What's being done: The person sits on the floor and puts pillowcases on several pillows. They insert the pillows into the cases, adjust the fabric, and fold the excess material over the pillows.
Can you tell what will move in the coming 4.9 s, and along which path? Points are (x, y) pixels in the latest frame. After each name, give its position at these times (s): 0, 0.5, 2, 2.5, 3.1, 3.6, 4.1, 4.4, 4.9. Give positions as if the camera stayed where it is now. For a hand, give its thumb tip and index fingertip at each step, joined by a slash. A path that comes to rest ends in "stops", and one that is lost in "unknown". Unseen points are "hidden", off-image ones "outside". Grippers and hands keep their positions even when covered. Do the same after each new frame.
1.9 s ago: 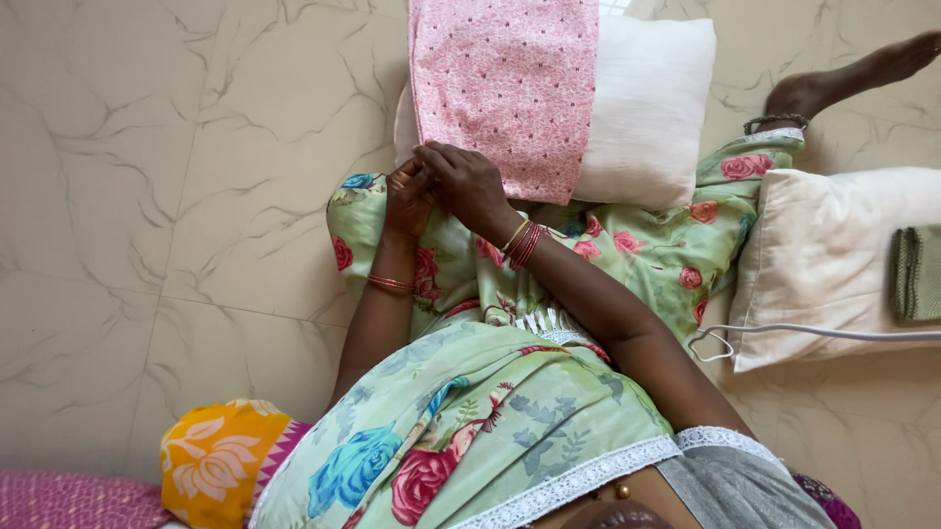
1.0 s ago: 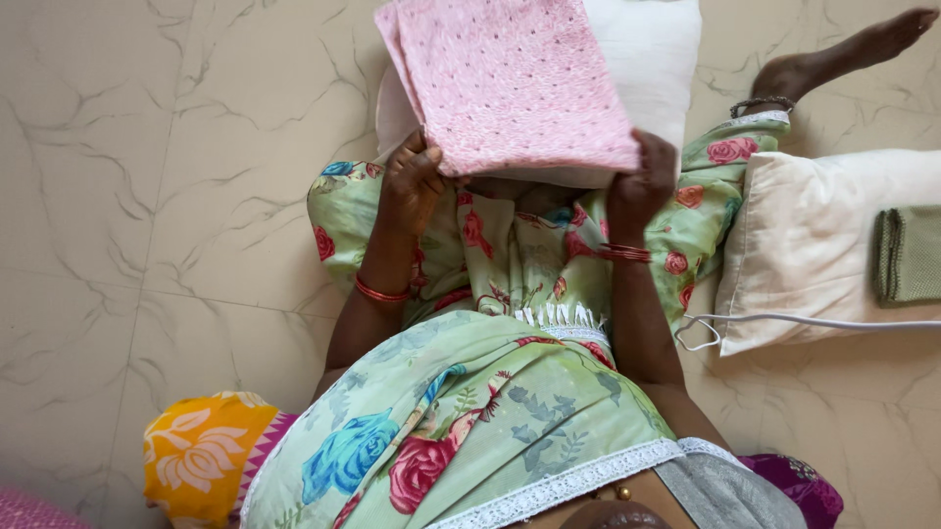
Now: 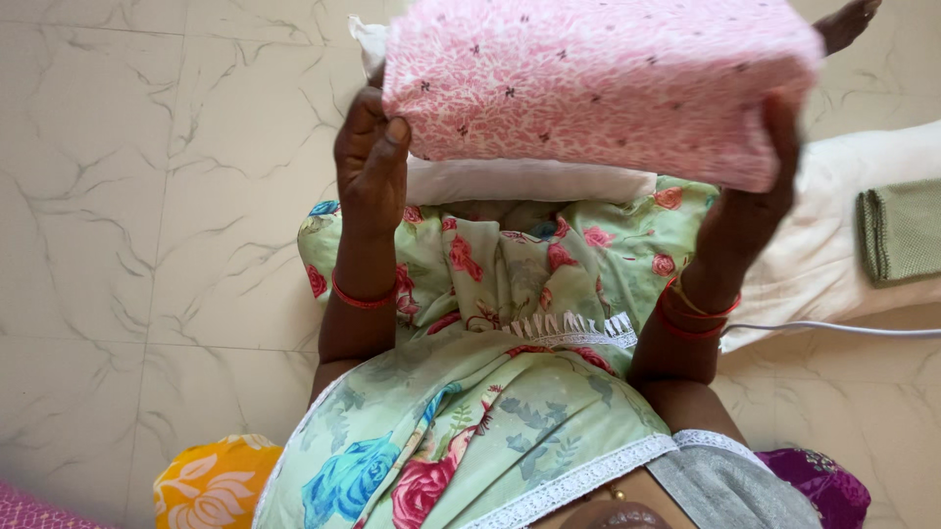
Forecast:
light pink patterned pillowcase: (595, 85) (525, 106) (528, 114) (516, 134) (524, 137) (531, 134) (523, 132) (520, 136) (519, 127)
white pillow: (507, 176) (507, 176) (507, 176) (504, 120) stops
left hand: (395, 129)/(395, 126) (421, 186)/(416, 165) (463, 106)/(414, 77) (431, 123)/(406, 103) (422, 119)/(414, 107) (467, 73)/(449, 56) (436, 63)/(432, 69) (437, 105)/(424, 123) (422, 162)/(421, 165)
right hand: (726, 136)/(742, 87) (646, 194)/(628, 168) (630, 115)/(657, 113) (633, 154)/(654, 139) (624, 99)/(634, 94) (604, 111)/(627, 98) (617, 112)/(626, 104) (641, 126)/(627, 126) (596, 193)/(601, 196)

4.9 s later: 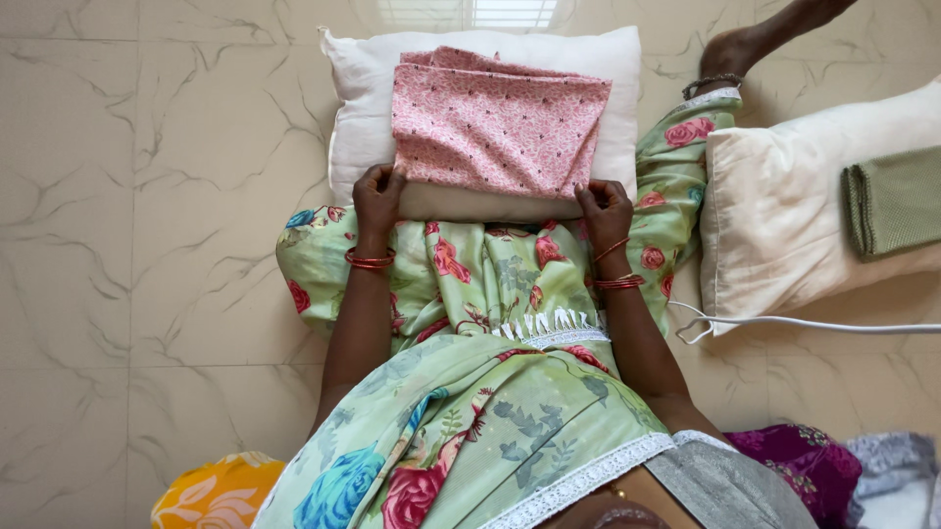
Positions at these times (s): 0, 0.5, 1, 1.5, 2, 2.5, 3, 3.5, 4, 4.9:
left hand: (402, 168)/(401, 170) (382, 162)/(386, 173) (405, 88)/(388, 80) (411, 77)/(399, 68) (414, 83)/(410, 66) (394, 31)/(381, 17) (502, 112)/(498, 80) (473, 106)/(449, 63) (468, 110)/(444, 67) (512, 147)/(504, 107)
right hand: (581, 186)/(586, 188) (604, 177)/(605, 183) (601, 108)/(617, 87) (598, 99)/(603, 96) (597, 99)/(600, 97) (616, 83)/(611, 86) (489, 121)/(493, 86) (528, 92)/(570, 60) (548, 97)/(596, 67) (577, 174)/(585, 158)

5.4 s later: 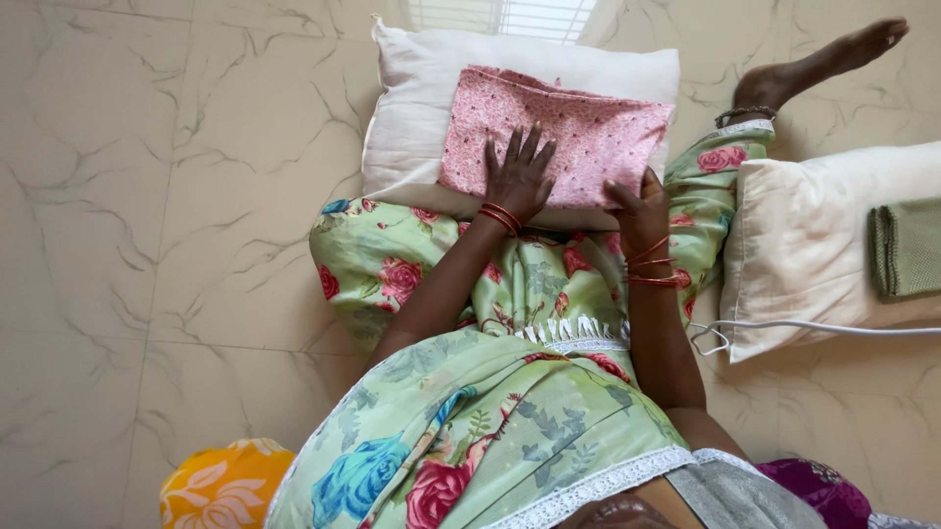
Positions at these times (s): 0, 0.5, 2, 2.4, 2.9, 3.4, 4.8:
light pink patterned pillowcase: (556, 141) (512, 112) (503, 136) (505, 142) (495, 146) (573, 159) (711, 207)
left hand: (551, 181)/(551, 139) (537, 125)/(534, 109) (467, 140)/(442, 122) (465, 137)/(448, 134) (472, 162)/(474, 145) (437, 139)/(439, 122) (484, 133)/(458, 89)
right hand: (610, 183)/(619, 168) (514, 178)/(520, 132) (540, 97)/(573, 70) (609, 136)/(648, 122) (543, 180)/(553, 154) (612, 190)/(626, 164) (614, 79)/(645, 69)

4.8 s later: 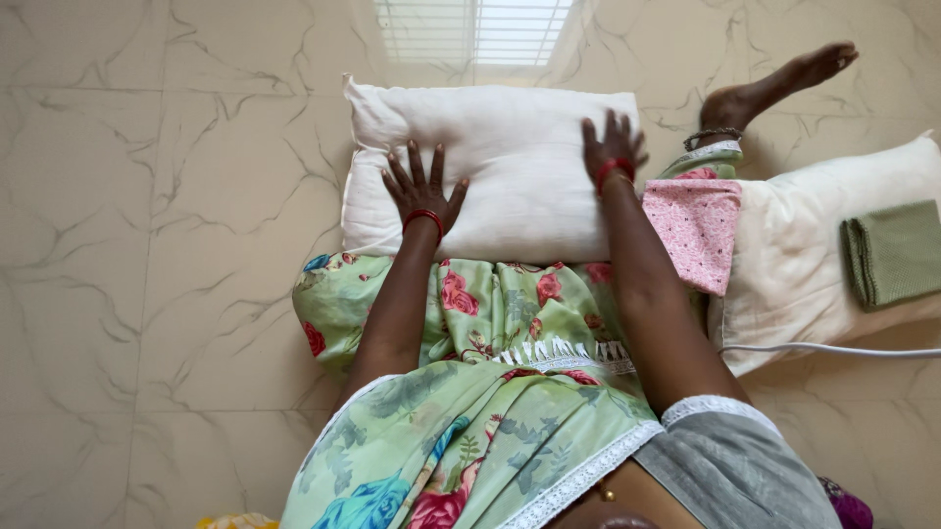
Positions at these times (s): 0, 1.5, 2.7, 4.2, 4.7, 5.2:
light pink patterned pillowcase: (692, 232) (692, 232) (692, 232) (692, 232) (692, 232) (689, 199)
white pillow: (493, 172) (499, 178) (509, 152) (483, 133) (494, 136) (483, 117)
left hand: (466, 181)/(438, 143) (416, 183)/(375, 171) (398, 185)/(367, 206) (469, 188)/(447, 146) (443, 172)/(409, 142) (409, 155)/(344, 147)
right hand: (584, 122)/(612, 110) (529, 185)/(532, 150) (606, 178)/(645, 176) (523, 201)/(550, 164) (535, 158)/(566, 125) (609, 238)/(653, 193)

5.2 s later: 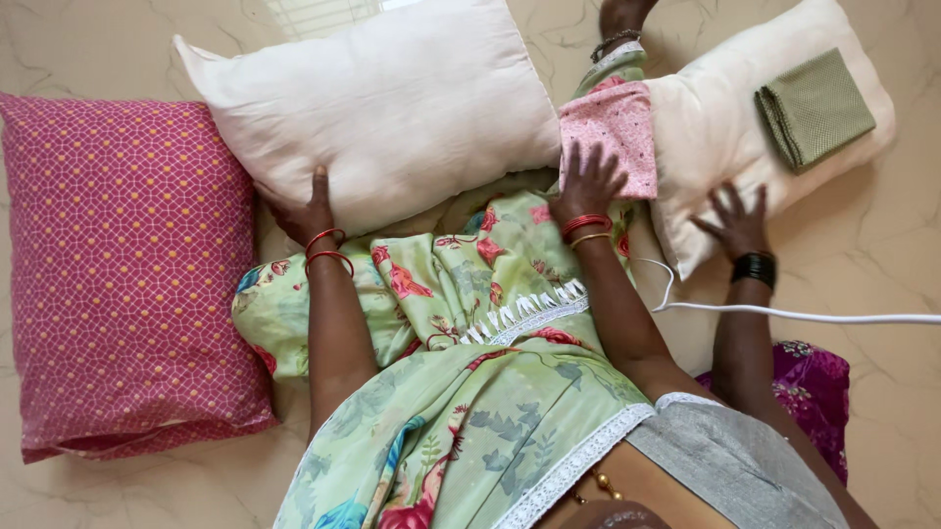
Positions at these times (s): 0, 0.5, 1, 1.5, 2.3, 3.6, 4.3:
light pink patterned pillowcase: (607, 140) (651, 76) (454, 102) (799, 122) stops
white pillow: (382, 110) (431, 121) (426, 128) (417, 122) (472, 138) (753, 165) (753, 165)
pillow in magenta patterned case: (129, 276) (129, 276) (129, 276) (129, 276) (129, 276) (152, 282) (208, 212)
left hand: (323, 170)/(253, 180) (382, 200)/(316, 182) (379, 202)/(313, 186) (359, 194)/(294, 192) (390, 210)/(357, 186) (248, 255)/(159, 249) (283, 191)/(275, 197)
right hand: (549, 196)/(578, 140) (678, 88)/(689, 76) (439, 198)/(446, 148) (556, 125)/(600, 108) (613, 157)/(609, 149) (654, 171)/(658, 162) (521, 191)/(520, 183)

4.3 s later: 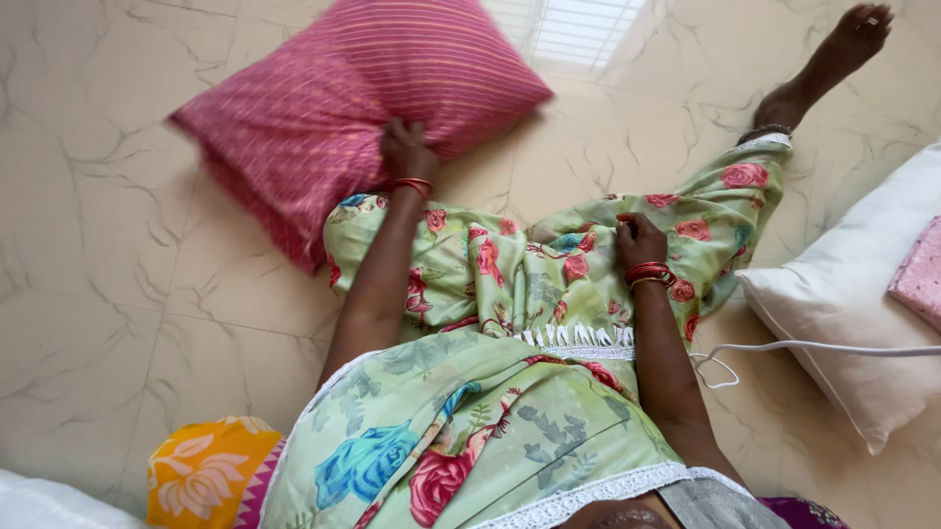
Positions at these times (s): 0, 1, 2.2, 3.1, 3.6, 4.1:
pillow in magenta patterned case: (360, 110) (533, 110) (553, 119) (557, 116) (572, 114) (571, 123)
left hand: (416, 125)/(405, 127) (418, 174)/(414, 161) (482, 211)/(481, 199) (490, 207)/(480, 198) (499, 213)/(504, 204) (507, 215)/(510, 202)
right hand: (620, 222)/(621, 215) (597, 215)/(636, 168) (503, 234)/(533, 189) (501, 230)/(508, 236) (585, 196)/(584, 206) (494, 248)/(508, 204)

